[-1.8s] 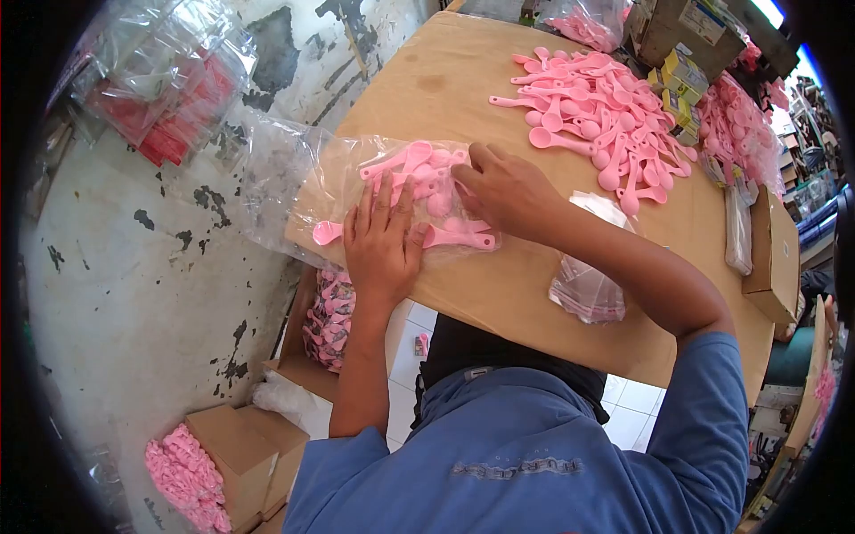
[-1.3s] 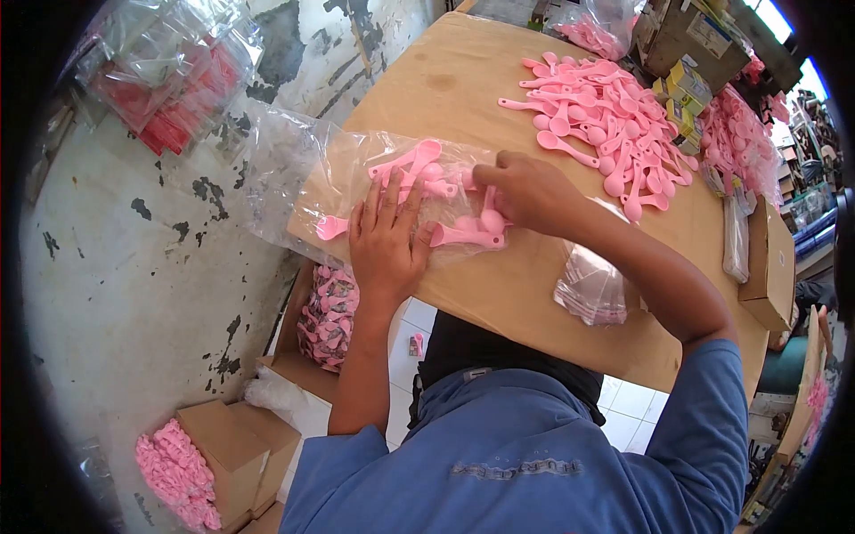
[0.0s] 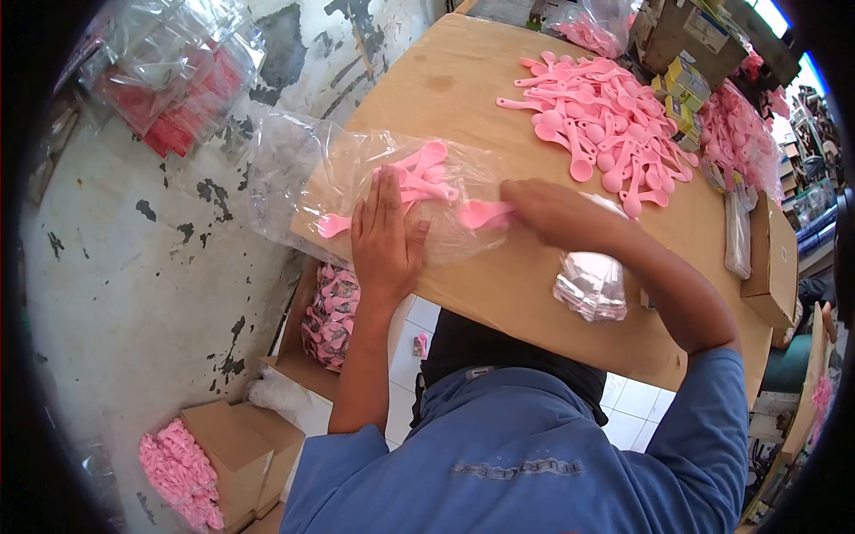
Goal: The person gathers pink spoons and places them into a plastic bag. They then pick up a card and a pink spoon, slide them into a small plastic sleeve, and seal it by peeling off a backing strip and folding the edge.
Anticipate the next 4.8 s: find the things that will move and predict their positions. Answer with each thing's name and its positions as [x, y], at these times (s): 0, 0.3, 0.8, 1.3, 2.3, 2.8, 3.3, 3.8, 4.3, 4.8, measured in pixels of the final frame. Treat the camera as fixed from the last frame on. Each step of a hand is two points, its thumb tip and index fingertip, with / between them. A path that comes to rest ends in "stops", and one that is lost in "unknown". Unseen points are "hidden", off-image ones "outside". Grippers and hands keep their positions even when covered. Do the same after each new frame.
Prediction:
large clear plastic bag: [370, 187] [370, 183] [364, 182] [358, 182] [371, 184] [363, 186] [361, 187] [370, 184] [386, 188] [405, 175]
pink plastic spoon: [486, 212] [559, 134] hidden hidden hidden hidden hidden hidden hidden hidden
bunch of pink plastic spoons: [425, 187] [425, 187] [421, 189] [421, 195] [559, 143] hidden hidden hidden hidden hidden
pink plastic spoon: [415, 160] [415, 160] [415, 160] [415, 160] [415, 160] [407, 167] [439, 195] hidden hidden hidden
pink plastic spoon: hidden hidden hidden hidden [440, 214] [440, 214] [440, 214] [446, 228] [419, 209] hidden
pink plastic spoon: [341, 224] [341, 224] [341, 224] [341, 224] [341, 224] [341, 224] [341, 224] [341, 224] [368, 208] [405, 207]
left hand: [426, 218]/[393, 172] [427, 218]/[385, 170] [422, 217]/[381, 170] [424, 220]/[390, 174] [424, 221]/[392, 174] [426, 222]/[389, 173] [431, 224]/[388, 174] [427, 216]/[392, 165] [353, 224]/[349, 208] [380, 223]/[376, 197]
right hand: [519, 217]/[514, 207] [562, 151]/[551, 128] [452, 198]/[447, 178] [462, 209]/[455, 190] [552, 155]/[541, 128] [453, 184]/[443, 173] [474, 191]/[469, 183] [492, 213]/[457, 202] [441, 220]/[418, 209] [418, 212]/[416, 190]

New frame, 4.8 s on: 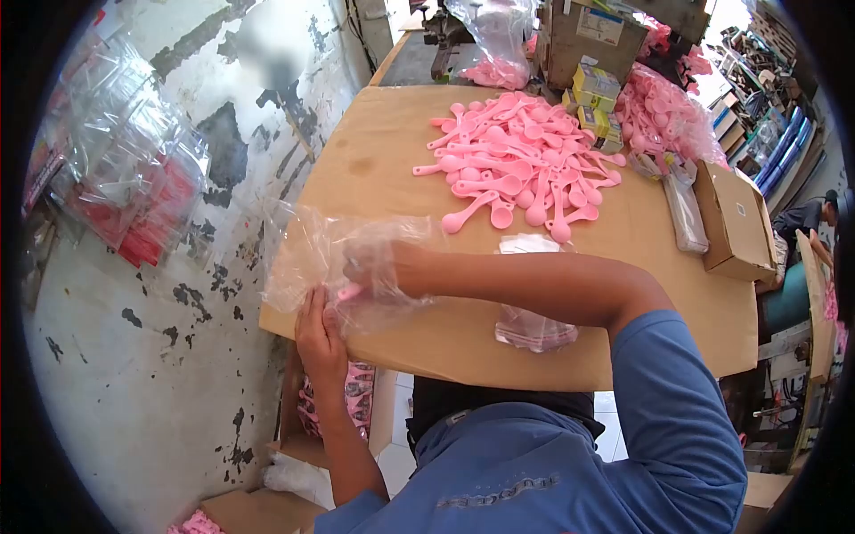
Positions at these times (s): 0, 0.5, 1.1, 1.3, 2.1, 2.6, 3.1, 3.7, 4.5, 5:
large clear plastic bag: [341, 264] [359, 266] [358, 267] [358, 268] [377, 315] [650, 435] [637, 415] hidden hidden hidden
pink plastic spoon: [350, 290] [504, 126] [500, 53] [498, 38] hidden hidden hidden hidden hidden hidden
left hand: [329, 310]/[322, 288] [330, 305]/[316, 285] [332, 305]/[318, 285] [333, 304]/[318, 284] [298, 351]/[291, 325] [452, 502]/[471, 459] [559, 438]/[581, 422] [444, 362]/[436, 354] [436, 356]/[430, 348] [504, 409]/[507, 397]
right hand: [360, 293]/[356, 274] [511, 134]/[508, 134] [501, 10]/outside outside [449, 367]/[376, 257] [682, 444]/[685, 420] [646, 390]/[638, 387] [591, 367]/[599, 363] [596, 368]/[605, 360] [568, 425]/[563, 415]

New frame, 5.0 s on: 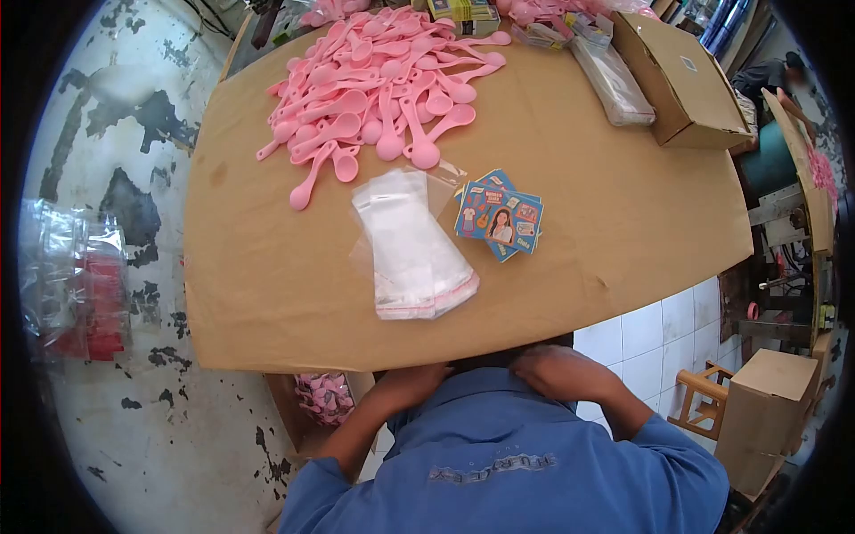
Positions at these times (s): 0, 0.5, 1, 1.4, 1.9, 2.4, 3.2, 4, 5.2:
left hand: [448, 369]/[450, 353] [481, 355]/[486, 327] [486, 273]/[481, 257] [480, 269]/[495, 219] [477, 277]/[499, 233] [479, 275]/[505, 233] [395, 314]/[413, 209] outside outside
right hand: [517, 380]/[513, 366] [514, 266]/[540, 171] [507, 265]/[543, 190] [534, 227]/[530, 184] [558, 219]/[548, 181] [538, 214]/[537, 177] [447, 452]/[407, 318] [629, 226]/[602, 192] [613, 231]/[587, 196]

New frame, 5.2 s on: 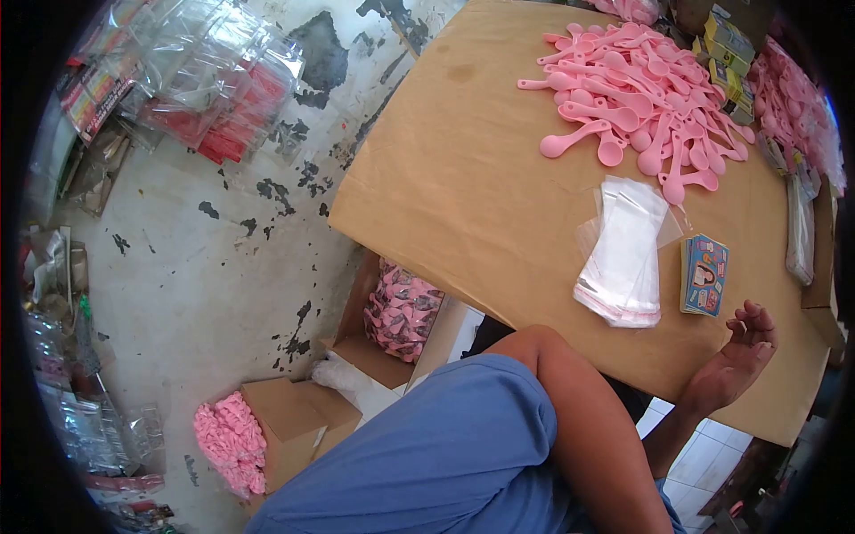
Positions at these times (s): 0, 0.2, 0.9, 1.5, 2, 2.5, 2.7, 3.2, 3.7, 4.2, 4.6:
blue picture card: hidden hidden [719, 276] [714, 276] [723, 278] [726, 277] [726, 278] [691, 283] [688, 275] [669, 292] [672, 267]
small clear plastic sleeve: hidden hidden [645, 250] [619, 243] [623, 241] [625, 225] [622, 215] [639, 230] [647, 238] [656, 259] [672, 267]
right hand: [765, 347]/[761, 311] [766, 346]/[759, 315] [730, 305]/[739, 300] [716, 288]/[723, 306] [731, 289]/[733, 294] [731, 292]/[729, 303] [738, 294]/[734, 292] [708, 302]/[708, 293] [705, 297]/[700, 290] [688, 305]/[682, 301] [692, 292]/[693, 282]

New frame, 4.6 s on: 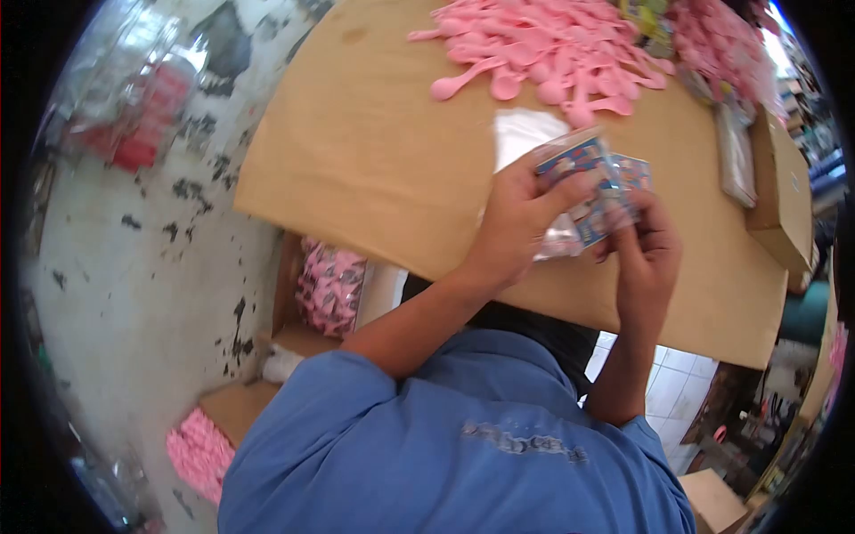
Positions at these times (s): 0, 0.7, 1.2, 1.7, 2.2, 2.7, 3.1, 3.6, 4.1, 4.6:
blue picture card: [583, 184] [562, 169] [550, 179] [523, 169] [514, 158] [456, 153] [469, 165] [418, 146] [478, 141] [506, 162]
small clear plastic sleeve: [583, 184] [565, 172] [555, 181] [535, 175] [530, 165] [470, 161] [478, 169] [423, 146] [486, 145] [516, 168]
pink plastic spoon: [580, 103] [580, 103] [580, 103] [580, 103] [580, 103] [580, 103] [581, 103] [600, 81] [494, 170] [499, 150]
left hand: [585, 175]/[589, 158] [587, 179]/[590, 141] [560, 149]/[567, 106] [516, 126]/[534, 104] [482, 108]/[516, 100] [426, 103]/[459, 96] [415, 119]/[467, 112] [359, 112]/[406, 98] [419, 99]/[470, 86] [506, 116]/[530, 102]
right hand: [612, 208]/[611, 199] [599, 204]/[600, 176] [574, 215]/[592, 221] [562, 239]/[562, 224] [561, 253]/[556, 229] [622, 241]/[624, 224] [598, 102]/[587, 83] [618, 105]/[618, 89] [555, 211]/[548, 187] [554, 225]/[567, 187]

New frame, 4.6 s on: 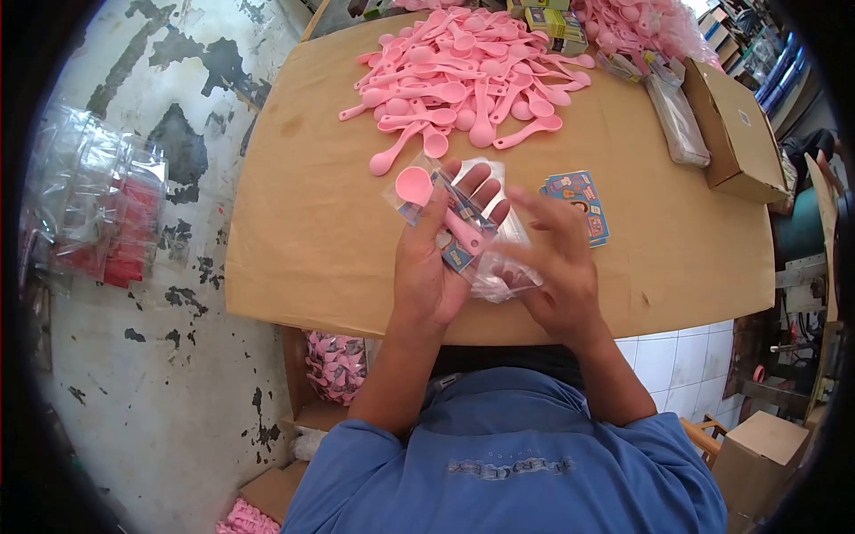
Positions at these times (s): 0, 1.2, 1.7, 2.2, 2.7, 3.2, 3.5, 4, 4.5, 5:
blue picture card: [446, 224] [504, 279] [518, 277] [500, 263] [506, 269] [504, 274] [497, 264] [347, 195] stops
small clear plastic sleeve: [454, 230] [504, 275] [518, 273] [501, 261] [506, 266] [504, 274] [497, 264] [345, 195] stops
pink plastic spoon: [441, 211] hidden hidden hidden hidden hidden hidden [339, 191] stops
thin adhesive backing strip: hidden [508, 236] [549, 214] hidden hidden hidden hidden hidden hidden hidden
blue picture card: hidden hidden hidden hidden hidden hidden [568, 193] [580, 205] [618, 187] [485, 234]
small clear plastic sleeve: hidden hidden hidden hidden hidden hidden hidden [476, 225] [443, 207] [398, 208]
left hand: [431, 187]/[453, 162] [513, 250]/[502, 195] [532, 261]/[521, 204] [503, 238]/[503, 217] [482, 243]/[486, 227] [483, 254]/[480, 222] [473, 267]/[474, 233] [408, 227]/[393, 211] [436, 228]/[428, 225] [400, 216]/[406, 215]
right hand: [501, 271]/[501, 236] [537, 220]/[538, 194] [573, 197]/[581, 181] [539, 242]/[531, 228] [548, 237]/[539, 228] [536, 258]/[534, 250] [520, 264]/[532, 241] [594, 210]/[608, 213] [625, 189]/[625, 186] [503, 241]/[513, 248]

